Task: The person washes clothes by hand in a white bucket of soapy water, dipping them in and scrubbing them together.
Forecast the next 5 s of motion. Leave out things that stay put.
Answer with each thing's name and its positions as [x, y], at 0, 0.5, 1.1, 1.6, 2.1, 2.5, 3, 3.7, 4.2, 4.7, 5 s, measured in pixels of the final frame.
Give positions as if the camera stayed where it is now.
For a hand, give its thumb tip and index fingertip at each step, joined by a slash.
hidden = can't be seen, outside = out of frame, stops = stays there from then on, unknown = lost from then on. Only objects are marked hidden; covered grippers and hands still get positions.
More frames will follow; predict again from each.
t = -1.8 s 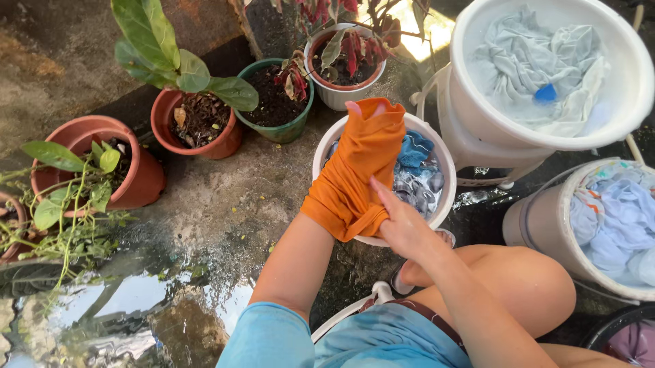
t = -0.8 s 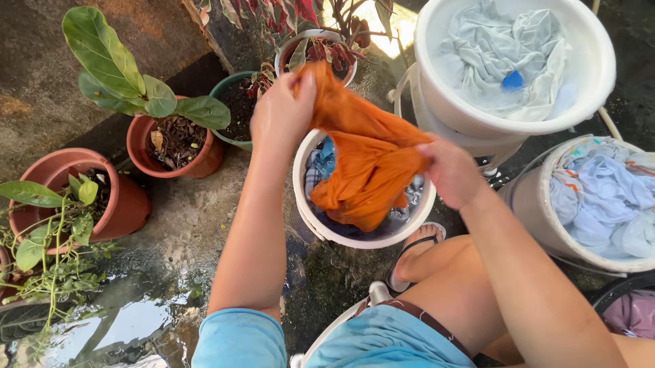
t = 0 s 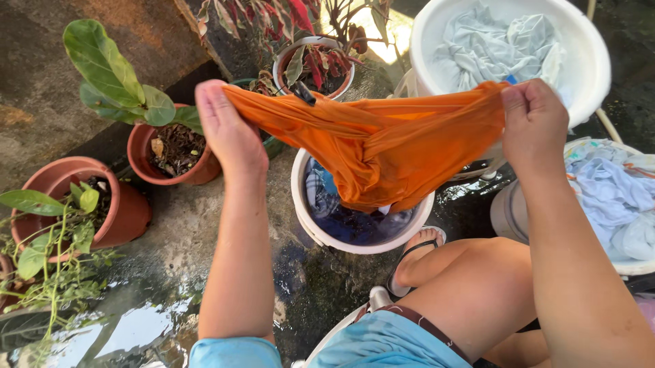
orange garment: [377, 143] [361, 170] [374, 176] [366, 167] [397, 169] [396, 172] [405, 136] [376, 126] [363, 103] [362, 154] [365, 159]
grey checked garment: [397, 204] [397, 204] [397, 204] [397, 204] [397, 204] [397, 204] [397, 204] [397, 204] [397, 204] [397, 204] [387, 188]
left hand: [214, 89]/[231, 94] [329, 169]/[330, 169] [364, 194]/[357, 188] [328, 131]/[352, 121] [379, 174]/[396, 156] [390, 172]/[402, 146] [313, 116]/[322, 97] [362, 147]/[377, 110] [270, 71]/[305, 49] [321, 175]/[333, 170] [358, 192]/[346, 159]
right hand: [519, 100]/[512, 103] [380, 182]/[382, 186] [405, 146]/[396, 148] [414, 155]/[404, 159] [372, 168]/[369, 160] [368, 182]/[361, 177] [528, 74]/[524, 80] [378, 187]/[388, 170] [502, 52]/[489, 46] [384, 141]/[390, 120] [369, 191]/[370, 164]

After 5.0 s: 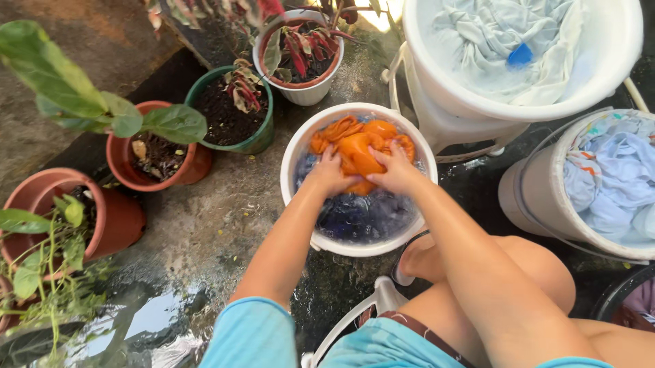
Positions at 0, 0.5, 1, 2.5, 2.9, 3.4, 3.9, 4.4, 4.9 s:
orange garment: [361, 148] [332, 137] [317, 177] stops
grey checked garment: [383, 186] [370, 162] [384, 161] [365, 162] [306, 166] [346, 171] [351, 175] [367, 151] [349, 158]
left hand: [359, 180]/[344, 145] [339, 165]/[325, 161] [367, 154]/[360, 155] [370, 117]/[381, 90] [194, 100]/[212, 84] [248, 134]/[251, 124] [157, 119]/[166, 105] [278, 64]/[288, 49] [365, 199]/[367, 191]
right hand: [370, 178]/[371, 148] [375, 181]/[390, 157] [376, 193]/[388, 185] [353, 157]/[338, 155] [382, 174]/[385, 175] [443, 132]/[434, 127] [511, 114]/[546, 108] [478, 8]/[472, 0] [390, 159]/[378, 142]

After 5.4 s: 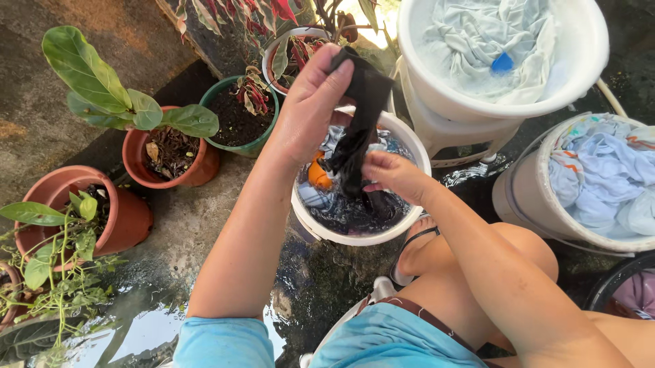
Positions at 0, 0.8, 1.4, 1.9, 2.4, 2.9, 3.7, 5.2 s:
small black garment: [356, 128] [355, 168] stops
small black garment: hidden [380, 203] [363, 160] [357, 154] [357, 154] hidden hidden hidden
black garment: hidden hidden hidden hidden [369, 196] [358, 144] [326, 166] [326, 166]
pink garment: hidden hidden hidden hidden hidden [354, 226] [354, 226] [355, 170]
left hand: [348, 67]/[354, 71] [380, 219]/[373, 215] [345, 136]/[334, 120] [379, 229]/[386, 225] [359, 175]/[360, 184] [310, 96]/[320, 101] [347, 202]/[352, 200] [324, 130]/[328, 131]
right hand: [366, 167]/[358, 164] [391, 147]/[390, 147] [402, 152]/[397, 146] [406, 158]/[401, 154] [403, 146]/[398, 145] [395, 125]/[376, 128] [407, 126]/[410, 108] [368, 167]/[364, 166]

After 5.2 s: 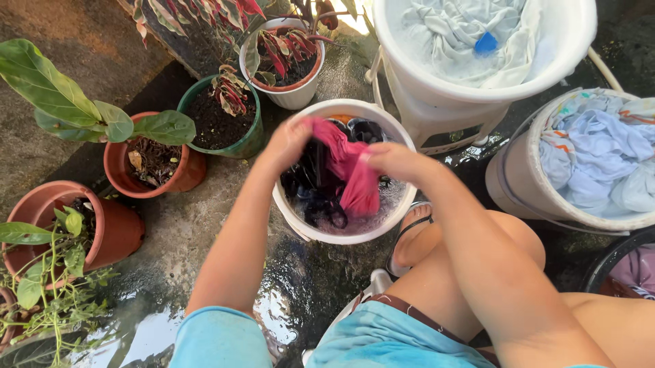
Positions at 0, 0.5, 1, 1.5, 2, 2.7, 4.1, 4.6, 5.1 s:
pink garment: [348, 164] [425, 115] [374, 122] [336, 148] [350, 141] [351, 159] [367, 153] [333, 159] [335, 156]
left hand: [313, 125]/[319, 125] [365, 198]/[358, 179] [273, 121]/[287, 134] [292, 85]/[303, 85] [289, 120]/[287, 107] [338, 167]/[336, 160] [330, 133]/[340, 148] [279, 112]/[280, 109] [352, 153]/[349, 121]
right hand: [361, 159]/[358, 159] [486, 47]/[463, 38] [469, 37]/outside [351, 184]/[349, 163] [404, 112]/[403, 108] [364, 180]/[372, 164] [392, 116]/[381, 122] [339, 232]/[342, 217] [343, 179]/[338, 148]

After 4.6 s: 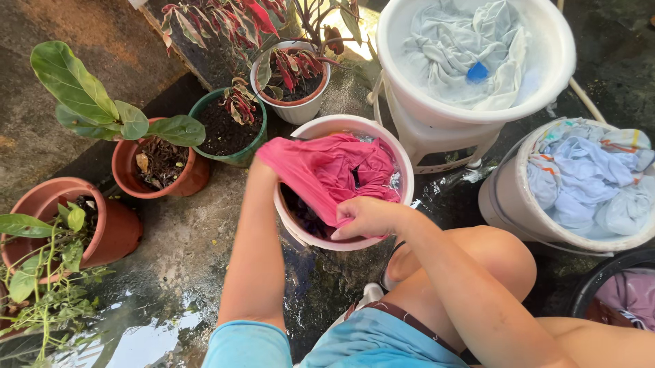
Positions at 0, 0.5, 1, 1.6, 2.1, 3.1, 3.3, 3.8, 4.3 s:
pink garment: [333, 172] [335, 168] [326, 172] [354, 182] [361, 176] [343, 155] [345, 165] [358, 176] [339, 159]
left hand: [282, 124]/[283, 122] [352, 166]/[350, 136] [333, 144]/[323, 139] [304, 161]/[299, 150] [370, 170]/[364, 169] [366, 130]/[365, 119] [369, 125]/[371, 123] [368, 127]/[382, 133] [322, 81]/[328, 73]
right hand: [337, 241]/[339, 228] [342, 191]/[338, 161] [336, 243]/[344, 233] [415, 141]/[420, 139] [376, 166]/[371, 182] [366, 202]/[340, 169] [362, 208]/[349, 182] [366, 183]/[374, 151] [378, 172]/[366, 179]

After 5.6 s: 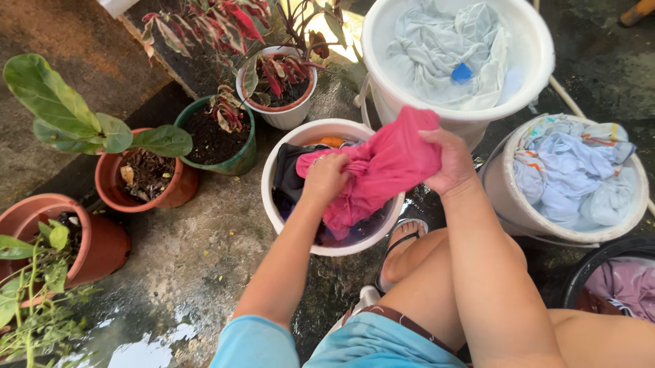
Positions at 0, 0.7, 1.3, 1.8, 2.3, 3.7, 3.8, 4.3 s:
pink garment: [377, 169] [356, 170] [361, 185] [352, 161] [344, 165] [319, 167] [321, 170] [298, 173]
left hand: [348, 172]/[347, 164] [276, 151]/[274, 146] [351, 144]/[354, 151] [276, 139]/[269, 134] [347, 188]/[347, 173] [329, 202]/[305, 171] [331, 195]/[311, 169] [302, 202]/[288, 195]
right hand: [423, 133]/[411, 121] [406, 131]/[414, 121] [363, 159]/[369, 140] [424, 135]/[411, 120] [368, 145]/[348, 121] [342, 209]/[335, 170] [341, 206]/[335, 170] [355, 179]/[357, 182]

